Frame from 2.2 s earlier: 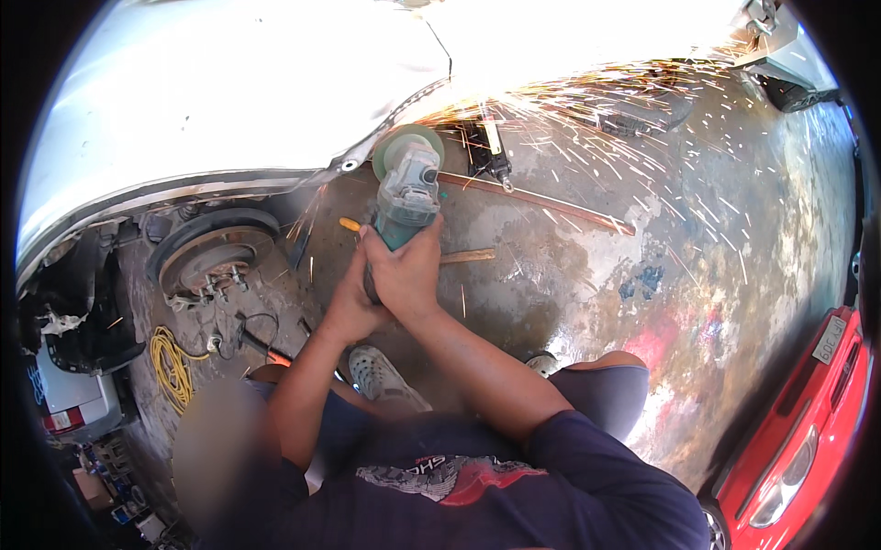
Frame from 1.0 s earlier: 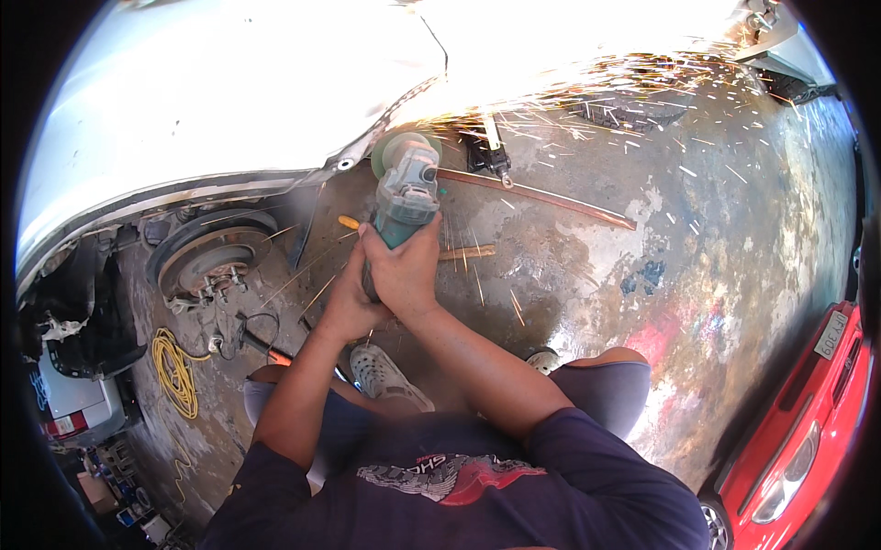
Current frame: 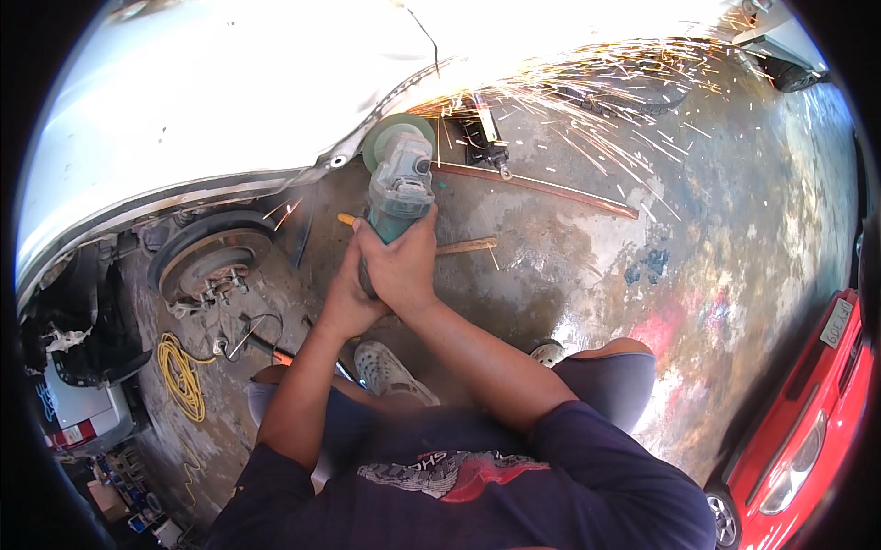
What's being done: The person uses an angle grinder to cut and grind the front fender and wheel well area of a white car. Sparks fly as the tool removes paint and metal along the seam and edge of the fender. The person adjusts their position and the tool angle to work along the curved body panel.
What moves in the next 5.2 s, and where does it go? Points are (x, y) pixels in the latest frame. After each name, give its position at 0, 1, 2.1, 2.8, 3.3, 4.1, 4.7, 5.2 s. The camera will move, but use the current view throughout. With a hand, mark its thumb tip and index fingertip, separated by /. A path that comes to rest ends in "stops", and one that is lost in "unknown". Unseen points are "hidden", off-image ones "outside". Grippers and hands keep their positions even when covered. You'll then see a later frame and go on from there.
teal angle grinder with green disc: (398, 194) (398, 196) (398, 195) (398, 194) (397, 194) (415, 224) (364, 273) (382, 242)
left hand: (403, 297)/(363, 222) (404, 299)/(363, 223) (403, 299)/(363, 221) (405, 299)/(364, 223) (402, 299)/(360, 224) (397, 320)/(369, 238) (373, 362)/(330, 301) (401, 326)/(369, 271)
right hand: (362, 221)/(406, 200) (363, 224)/(406, 202) (363, 225)/(407, 206) (364, 223)/(406, 205) (362, 224)/(407, 203) (379, 239)/(411, 224) (335, 286)/(359, 275) (356, 274)/(395, 254)

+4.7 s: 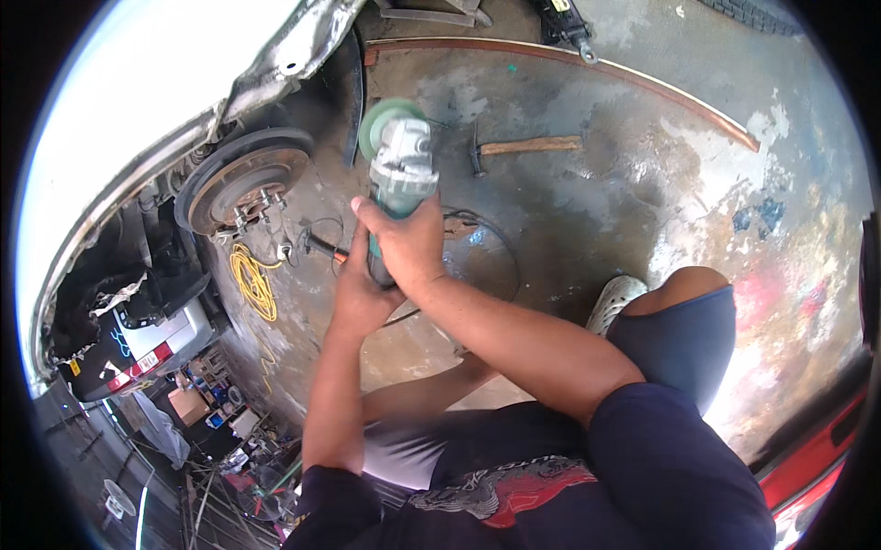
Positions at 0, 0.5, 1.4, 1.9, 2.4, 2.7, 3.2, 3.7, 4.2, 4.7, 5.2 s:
teal angle grinder with green disc: (402, 179) (414, 144) (404, 120) (425, 98) (422, 90) (425, 87) (416, 95) stops
left hand: (413, 283)/(366, 212) (445, 242)/(404, 178) (484, 174)/(457, 142) (503, 158)/(481, 128) (497, 149)/(481, 120) (499, 149)/(481, 121) (490, 143)/(476, 113) (501, 146)/(482, 110) stops
right hand: (358, 200)/(396, 181) (379, 187)/(432, 157) (393, 175)/(412, 124) (419, 153)/(434, 105) (414, 149)/(427, 97) unknown

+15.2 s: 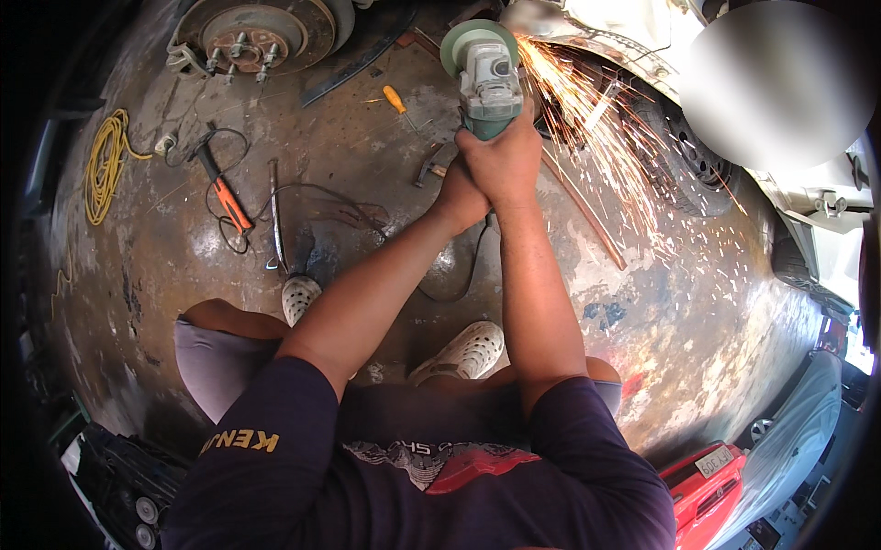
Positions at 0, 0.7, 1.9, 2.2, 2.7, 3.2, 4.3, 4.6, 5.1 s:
teal angle grinder with green disc: (489, 96) (478, 101) (442, 112) (411, 130) (444, 93) (447, 88) (458, 81) (467, 82) (470, 85)
left hand: (513, 175)/(504, 144) (503, 179)/(495, 147) (386, 215)/(387, 151) (353, 248)/(362, 168) (406, 187)/(398, 148) (420, 172)/(420, 144) (442, 144)/(447, 113) (453, 137)/(457, 111) (452, 137)/(456, 109)
right hand: (469, 129)/(507, 106) (457, 136)/(497, 111) (387, 116)/(450, 111) (372, 138)/(427, 129) (397, 97)/(449, 98) (402, 98)/(455, 98) (415, 92)/(472, 83) (424, 90)/(478, 84) (426, 89)/(483, 81)

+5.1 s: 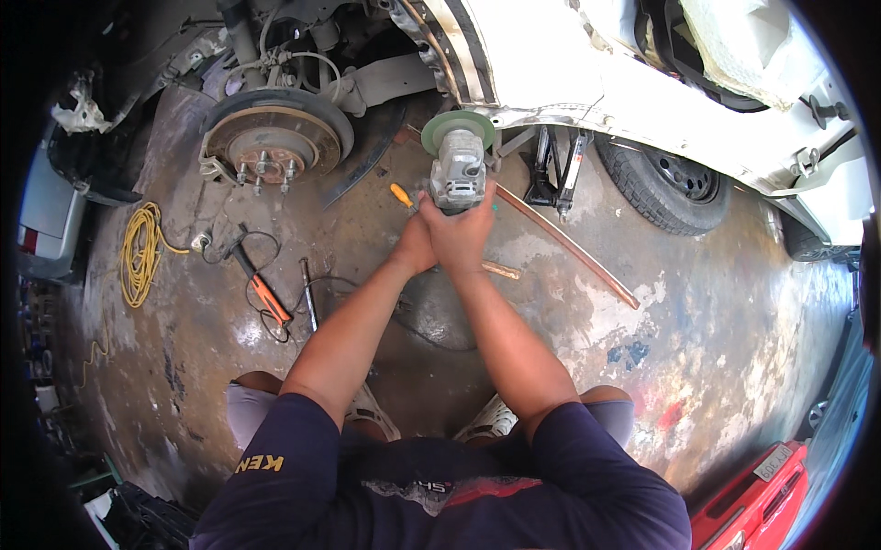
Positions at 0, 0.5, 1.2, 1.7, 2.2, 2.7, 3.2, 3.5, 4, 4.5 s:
left hand: (453, 224)/(452, 198) (463, 233)/(463, 205) (455, 234)/(455, 211) (454, 237)/(451, 217) (457, 245)/(451, 225) (465, 252)/(454, 232) (471, 254)/(460, 232) (470, 255)/(458, 233) (477, 257)/(463, 231) (478, 255)/(466, 230)
right hand: (420, 190)/(463, 174) (426, 194)/(467, 179) (423, 200)/(460, 185) (425, 201)/(463, 187) (427, 203)/(468, 191) (436, 206)/(474, 190) (438, 205)/(477, 193) stops

